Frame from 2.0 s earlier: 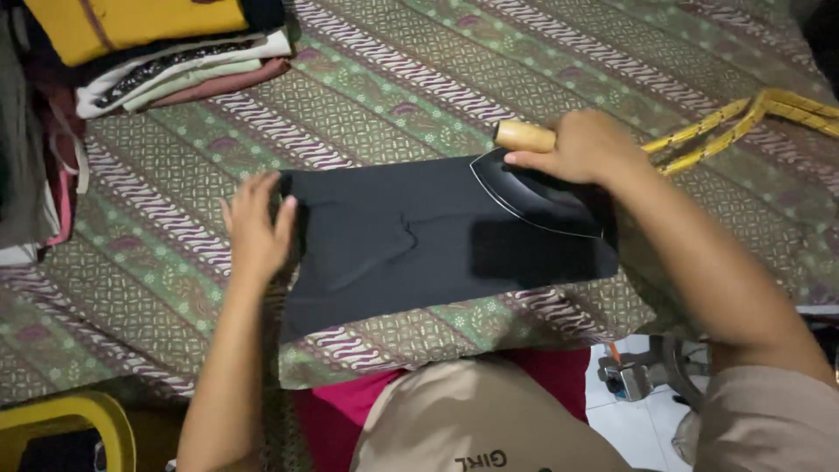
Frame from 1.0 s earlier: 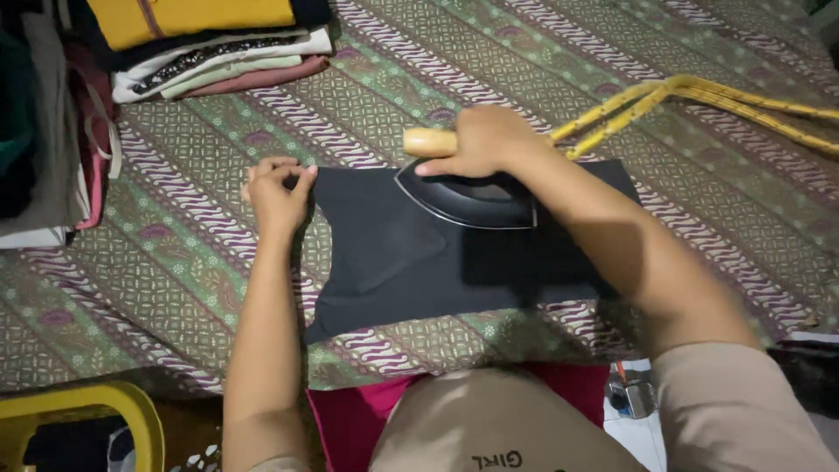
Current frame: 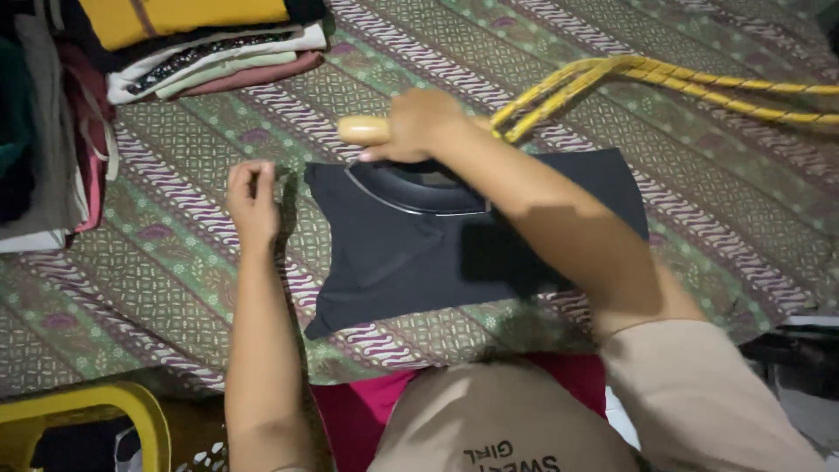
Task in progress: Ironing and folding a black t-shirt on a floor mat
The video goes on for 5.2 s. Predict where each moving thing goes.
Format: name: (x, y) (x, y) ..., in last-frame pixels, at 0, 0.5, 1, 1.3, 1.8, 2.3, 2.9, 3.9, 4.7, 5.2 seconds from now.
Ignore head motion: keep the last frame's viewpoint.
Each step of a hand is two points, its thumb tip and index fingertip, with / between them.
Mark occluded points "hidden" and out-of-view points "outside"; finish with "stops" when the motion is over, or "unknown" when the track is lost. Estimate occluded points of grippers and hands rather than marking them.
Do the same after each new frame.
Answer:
black t-shirt: (465, 240) (465, 240) (465, 240) (465, 240) (470, 225) (471, 223) (471, 226) (463, 229) (464, 237) (451, 232)
iron with wooden handle: (422, 170) (560, 173) (650, 158) (700, 148) (718, 147) stops
left hand: (266, 170)/(270, 169) (322, 205)/(312, 174) (324, 196)/(307, 164) (379, 267)/(371, 232) (351, 281)/(344, 274) (333, 186)/(332, 181) (338, 200)/(328, 174) (436, 253)/(405, 189) (568, 269)/(554, 197) (446, 203)/(478, 191)
right hand: (364, 162)/(411, 127) (522, 169)/(569, 140) (626, 133)/(684, 127) (678, 120)/(754, 118) (435, 256)/(431, 222) (419, 190)/(418, 193) (417, 188)/(420, 180) (571, 182)/(604, 162) (589, 200)/(627, 207) (566, 187)/(578, 164)

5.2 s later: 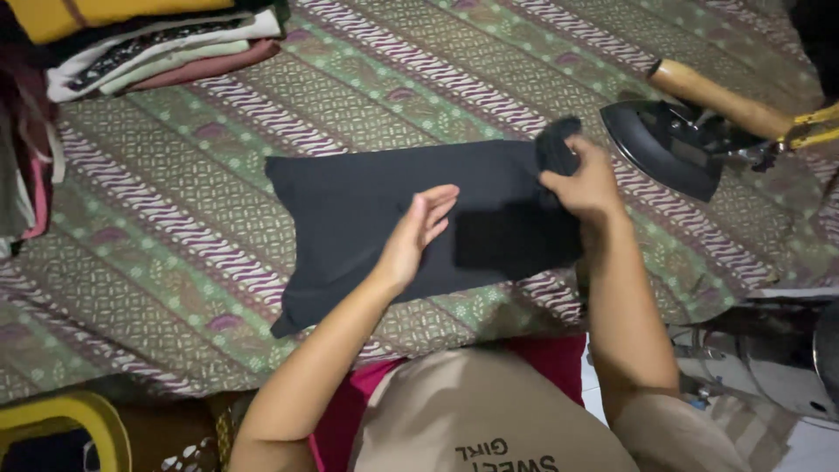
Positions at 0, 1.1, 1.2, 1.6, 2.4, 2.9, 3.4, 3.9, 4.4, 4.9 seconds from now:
black t-shirt: (426, 226) (367, 223) (365, 225) (374, 226) (364, 227) (357, 221) (365, 227) (358, 229) (371, 214) (392, 152)
left hand: (415, 196)/(449, 184) (310, 230)/(275, 199) (304, 207)/(283, 182) (317, 160)/(312, 161) (338, 313)/(332, 288) (330, 315)/(311, 296) (351, 212)/(327, 168) (382, 279)/(350, 229) (282, 233)/(332, 204) (282, 170)/(309, 157)
right hand: (540, 178)/(551, 155) (376, 208)/(381, 161) (379, 169)/(380, 146) (415, 153)/(422, 151) (433, 303)/(430, 267) (428, 309)/(428, 274) (407, 202)/(424, 153) (409, 225)/(432, 200) (380, 229)/(371, 173) (399, 267)/(385, 258)

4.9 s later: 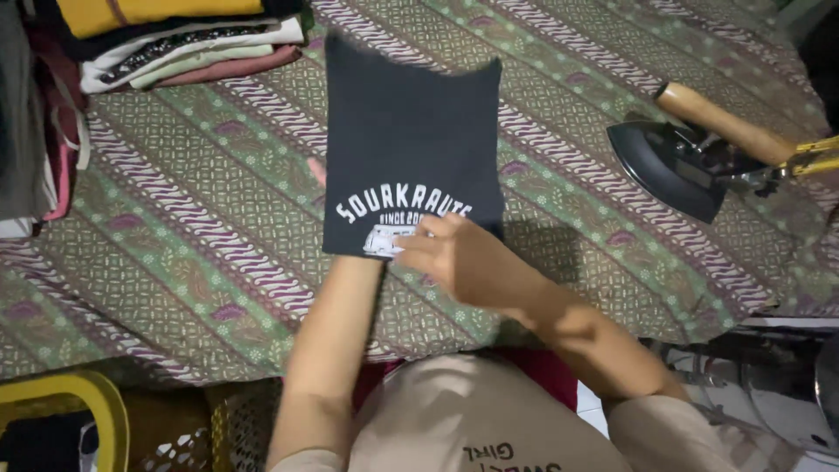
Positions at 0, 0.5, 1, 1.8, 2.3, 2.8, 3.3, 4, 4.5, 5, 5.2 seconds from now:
black t-shirt: (413, 157) (422, 191) (429, 203) (424, 213) stops
iron with wooden handle: (688, 155) (688, 155) (688, 155) (695, 153) (583, 165) (475, 185) (502, 146) (423, 183) (401, 152) (495, 134) (519, 135)
left hand: (302, 171)/(327, 160) (353, 224)/(323, 194) (376, 241)/(357, 212) (365, 225)/(339, 189) (364, 225)/(340, 194) (378, 252)/(351, 217) (387, 280)/(363, 244) (370, 292)/(364, 280) stops
right hand: (418, 270)/(404, 260) (467, 291)/(467, 241) (486, 245)/(492, 199) (673, 130)/(729, 110) (564, 140)/(617, 117) (443, 180)/(477, 151) (477, 119)/(517, 106) (374, 168)/(420, 145) (355, 127)/(390, 103) (475, 109)/(505, 97) (490, 114)/(548, 107)

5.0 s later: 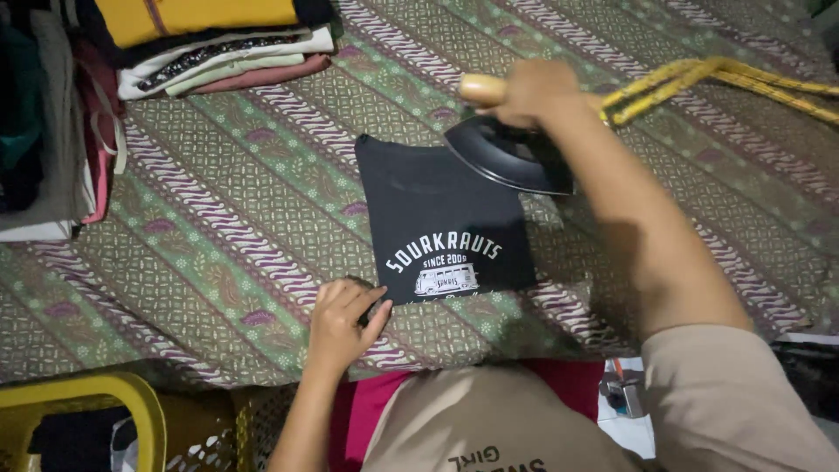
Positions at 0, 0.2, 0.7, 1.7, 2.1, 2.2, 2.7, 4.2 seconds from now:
iron with wooden handle: (518, 142) (542, 143) (514, 214) (456, 205) (410, 175) (411, 172) (470, 185) (553, 265)
left hand: (386, 302)/(382, 291) (385, 303)/(382, 290) (392, 303)/(386, 289) (363, 293)/(359, 280) (366, 298)/(361, 287) (366, 299)/(360, 286) (382, 301)/(373, 283) (391, 306)/(382, 288)
right hand: (498, 116)/(528, 104) (513, 121)/(572, 115) (504, 189)/(521, 180) (419, 185)/(459, 161) (365, 150)/(396, 132) (370, 145)/(398, 126) (432, 166)/(474, 144) (544, 258)/(545, 239)

